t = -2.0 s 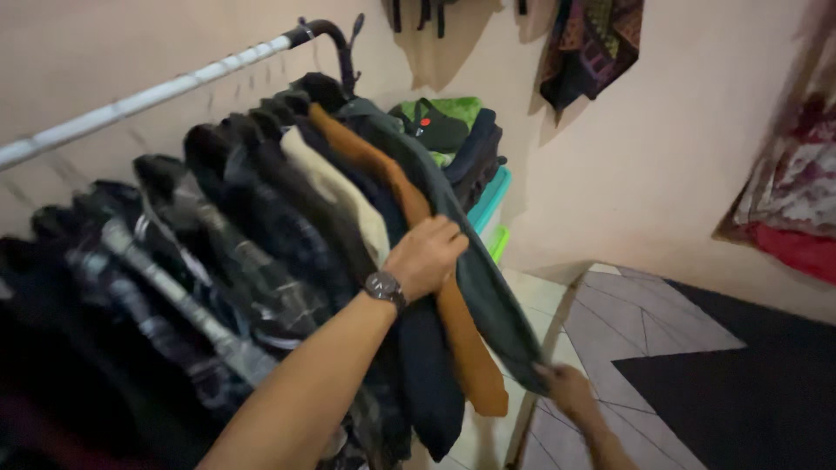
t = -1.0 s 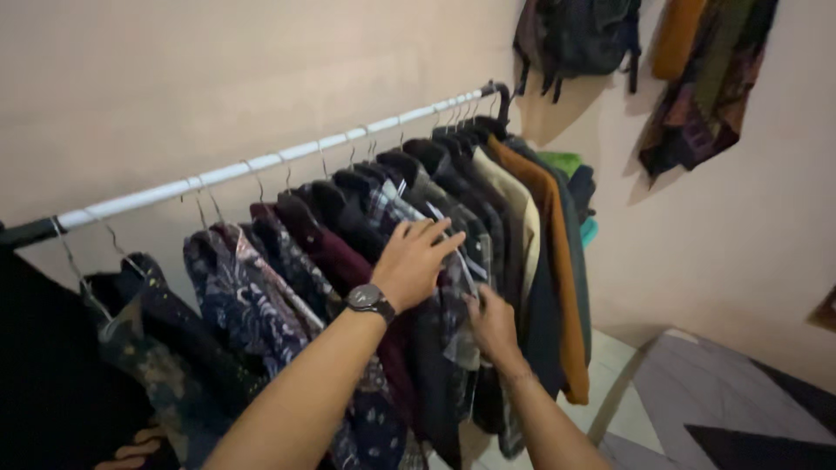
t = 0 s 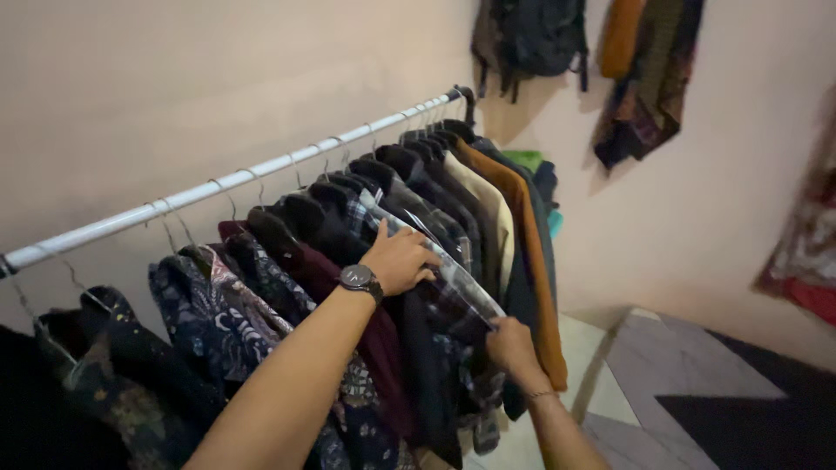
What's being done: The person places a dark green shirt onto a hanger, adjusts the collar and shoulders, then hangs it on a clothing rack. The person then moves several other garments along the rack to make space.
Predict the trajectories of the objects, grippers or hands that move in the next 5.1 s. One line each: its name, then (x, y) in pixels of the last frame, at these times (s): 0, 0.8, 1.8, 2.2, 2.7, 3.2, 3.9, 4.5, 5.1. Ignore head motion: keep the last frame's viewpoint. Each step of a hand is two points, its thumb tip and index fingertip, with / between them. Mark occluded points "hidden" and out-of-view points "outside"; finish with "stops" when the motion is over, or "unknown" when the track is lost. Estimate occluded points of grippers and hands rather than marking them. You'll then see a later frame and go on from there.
purple plaid shirt: (438, 287) (462, 319) (407, 289) stops
plain black shirt: (418, 352) (418, 352) (420, 319) (449, 350) (359, 250) stops
maroon shirt: (372, 339) (372, 339) (372, 339) (372, 339) (363, 315) (404, 351) (418, 365) (390, 328) (383, 298)
black small-flowered batik shirt: (287, 294) (287, 294) (287, 294) (287, 294) (287, 294) (287, 294) (287, 294) (310, 347) (326, 363)
left hand: (431, 284)/(435, 267) (438, 268)/(444, 257) (425, 280)/(421, 274) (418, 283)/(413, 275) (363, 313)/(374, 287) (381, 281)/(382, 264) (384, 270)/(382, 252) (331, 285)/(324, 268) (323, 303)/(317, 295)
right hand: (492, 328)/(488, 320) (629, 443)/(635, 424) (424, 337)/(453, 310) (530, 371)/(527, 359) (369, 354)/(391, 335) (455, 367)/(470, 360) (549, 398)/(550, 386) (440, 373)/(450, 365) (375, 375)/(382, 375)

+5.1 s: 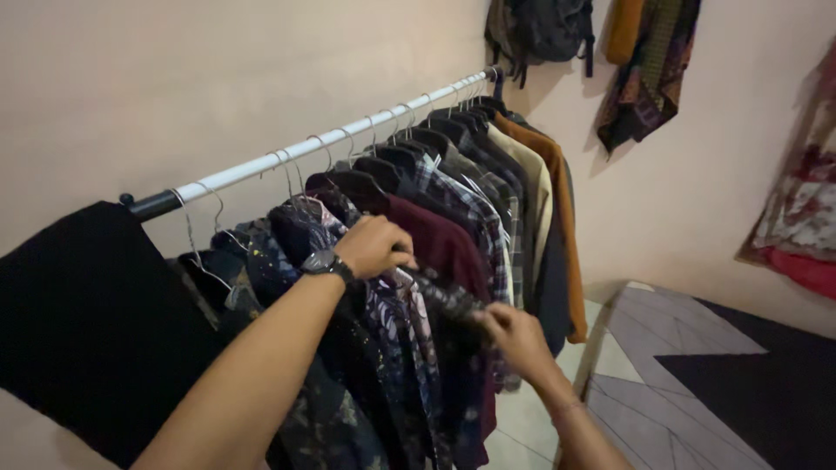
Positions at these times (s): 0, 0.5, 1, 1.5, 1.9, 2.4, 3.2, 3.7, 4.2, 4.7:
black small-flowered batik shirt: (444, 307) (469, 339) (492, 364) (480, 374) (404, 329) stops
pink floral batik shirt: (415, 313) (415, 313) (415, 313) (415, 313) (396, 343) (403, 362) (449, 388) (400, 351) stops
navy paisley batik shirt: (389, 326) (389, 326) (389, 326) (389, 326) (389, 326) (389, 326) (389, 326) (374, 387) (373, 410) (413, 419)
left hand: (413, 265)/(404, 258) (439, 276)/(436, 270) (436, 269)/(434, 264) (436, 290)/(444, 254) (423, 311)/(424, 306) (418, 307)/(421, 302) (428, 293)/(430, 292) (405, 331)/(412, 310) (406, 331)/(404, 319) (414, 319)/(408, 305)
right hand: (465, 326)/(468, 328) (497, 363)/(500, 353) (570, 451)/(570, 438) (579, 450)/(590, 436) (417, 346)/(428, 320) (472, 351)/(471, 342) outside (461, 412)/(480, 394) (444, 376)/(446, 362) outside

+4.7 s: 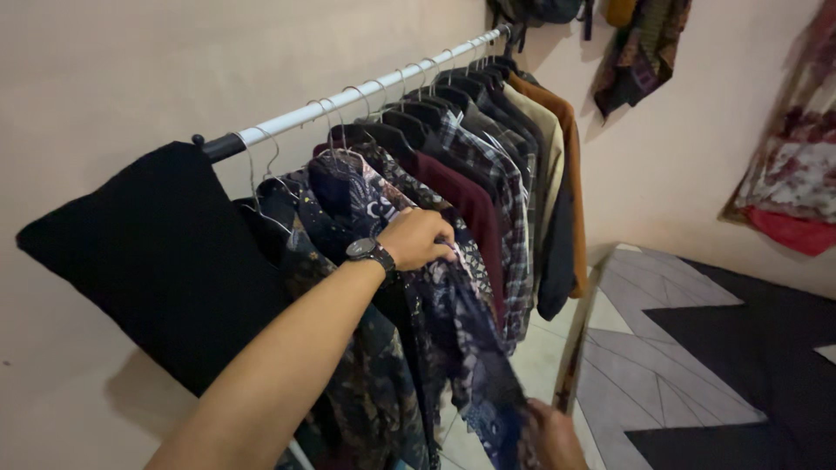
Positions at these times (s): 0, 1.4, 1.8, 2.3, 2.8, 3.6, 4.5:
navy paisley batik shirt: (464, 333) (437, 290) stops
black speckled shirt: (405, 333) (421, 340) (437, 350) (396, 321) (396, 321) (396, 321) (327, 235)
olive patterned batik shirt: (372, 379) (372, 379) (372, 379) (367, 371) (389, 374) (386, 377) (316, 244)
left hand: (453, 258)/(446, 247) (421, 260)/(415, 261) (421, 262)/(414, 264) (403, 324)/(390, 304) (386, 322)/(395, 314) (384, 305)/(379, 300) (301, 187)/(289, 168)
right hand: (527, 414)/(522, 407) (464, 392)/(465, 389) (493, 435)/(498, 426) (401, 366)/(404, 336) (437, 397)/(443, 395) (492, 395)/(490, 387) (321, 223)/(329, 224)

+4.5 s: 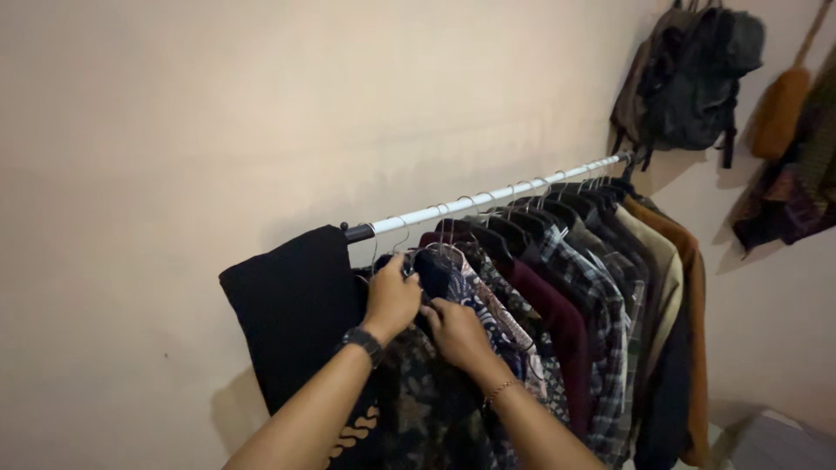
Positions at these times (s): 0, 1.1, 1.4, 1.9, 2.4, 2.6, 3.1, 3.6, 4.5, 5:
purple plaid shirt: (604, 333) (604, 333) (604, 333) (604, 333) (604, 333) (604, 333) (604, 333) (604, 333) (604, 333) (595, 231)
pale gray patterned shirt: hidden hidden hidden hidden hidden hidden hidden hidden (604, 287) (600, 263)
maroon shirt: (562, 333) (562, 333) (562, 333) (562, 333) (562, 333) (562, 333) (550, 319) (554, 327) (545, 317) (545, 317)
black small-flowered batik shirt: (522, 320) (522, 320) (522, 320) (522, 320) (550, 350) (568, 343) (607, 331) (758, 178) stops
pink floral batik shirt: (516, 342) (532, 363) (529, 367) (529, 351) (570, 341) (573, 338) (632, 220) stops
navy paisley batik shirt: (483, 320) (492, 357) (486, 376) (483, 365) (464, 284) stops
black speckled shirt: (431, 326) (433, 306) stops
left hand: (415, 274)/(408, 257) (450, 271)/(442, 257) (442, 272)/(424, 257) (433, 268)/(425, 240) (466, 278)/(462, 263) (471, 278)/(464, 269) (470, 287)/(470, 282) (509, 290)/(514, 268) (498, 201)/(489, 195) (509, 192)/(500, 182)
right hand: (425, 308)/(431, 310) (465, 277)/(465, 267) (460, 275)/(458, 270) (452, 277)/(450, 276) (471, 276)/(474, 281) (480, 272)/(483, 274) (501, 265)/(505, 266) (524, 260)/(524, 255) (541, 243)/(544, 239) (528, 253)/(532, 251)

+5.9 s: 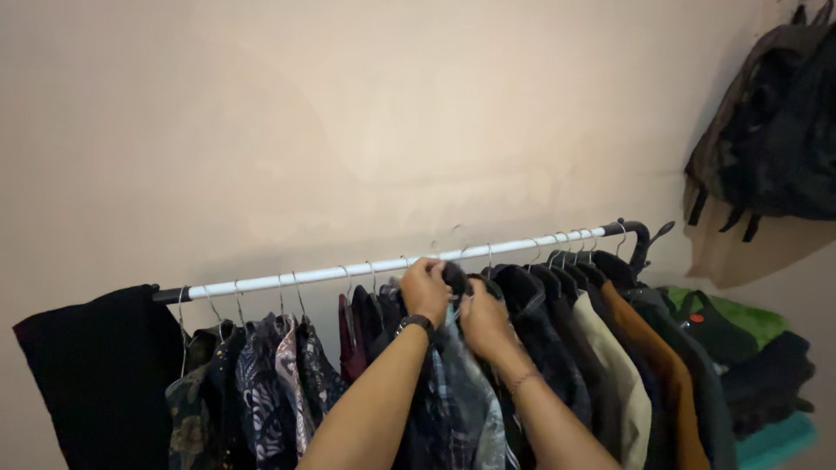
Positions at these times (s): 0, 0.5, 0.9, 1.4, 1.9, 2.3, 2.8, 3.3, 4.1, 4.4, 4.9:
purple plaid shirt: (434, 385) (434, 385) (434, 385) (434, 385) (434, 385) (434, 385) (434, 385) (434, 385) (436, 362) (453, 406) outside
pale gray patterned shirt: (473, 385) (469, 383) (488, 393) (488, 393) (488, 393) (488, 393) (488, 393) (488, 393) (488, 393) (483, 392) (477, 390)
black white-striped shirt: (503, 411) (498, 410) (492, 352) (496, 377) (530, 366) stops
gray-olive plaid shirt: (522, 424) (522, 424) (522, 424) (522, 424) (530, 382) (536, 391) stops
dark blue plaid shirt: (559, 366) (559, 366) (559, 366) (559, 366) (559, 366) (559, 366) (551, 362) (557, 372) (568, 380) stops
left hand: (439, 265)/(441, 265) (434, 261)/(426, 263) (433, 262)/(436, 245) (430, 261)/(432, 248) (432, 259)/(447, 232) (431, 267)/(453, 241) (466, 265)/(485, 237) (469, 267)/(487, 238) (401, 290)/(413, 251) (393, 295)/(408, 260) (441, 351)/(457, 320)
right hand: (466, 298)/(469, 283) (461, 298)/(470, 281) (449, 311)/(451, 301) (463, 319)/(469, 310) (512, 314)/(521, 301) (504, 326)/(508, 326) (539, 316)/(549, 304) (549, 330)/(554, 317) (439, 342)/(450, 333) (473, 379)/(479, 364) outside

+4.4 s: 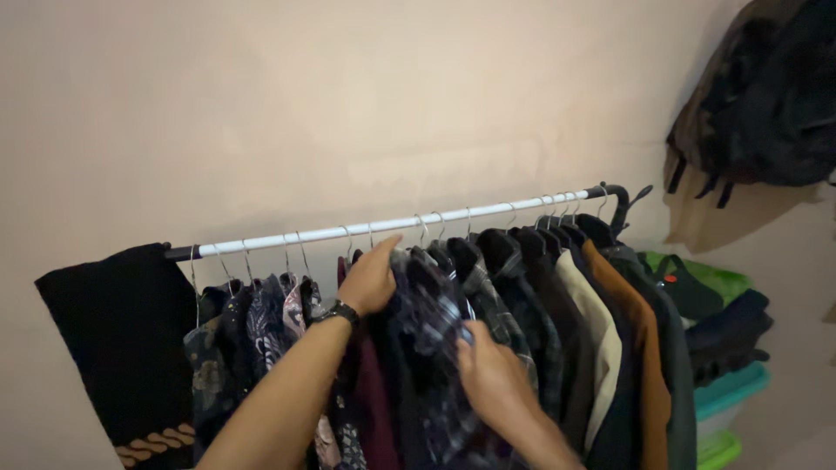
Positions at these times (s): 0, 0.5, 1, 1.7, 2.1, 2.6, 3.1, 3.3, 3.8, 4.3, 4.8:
purple plaid shirt: (444, 366) outside outside (675, 466) outside (526, 424) (452, 365) (441, 357) (470, 304) stops
pale gray patterned shirt: (471, 349) (466, 349) (470, 406) (467, 419) (450, 412) (416, 433) (388, 342) (388, 342) (427, 397) (430, 380) (436, 382)
black white-striped shirt: (457, 287) (457, 287) (457, 287) (498, 383) (467, 375) (431, 422) (404, 344) (404, 345) (454, 417) (472, 419) (476, 423)
left hand: (386, 268)/(399, 235) (432, 318)/(446, 290) (452, 324)/(450, 327) (470, 324)/(489, 311) (429, 320)/(429, 316) (415, 373)/(420, 348) (422, 465)/(414, 458) outside (394, 307)/(392, 295) (398, 315)/(392, 288) (405, 321)/(401, 284)
right hand: (462, 341)/(468, 328) outside outside outside outside (585, 369)/(588, 358) (465, 290)/(476, 291) (454, 292)/(465, 287) (424, 312)/(433, 299) (423, 303)/(433, 300) (451, 309)/(459, 312)

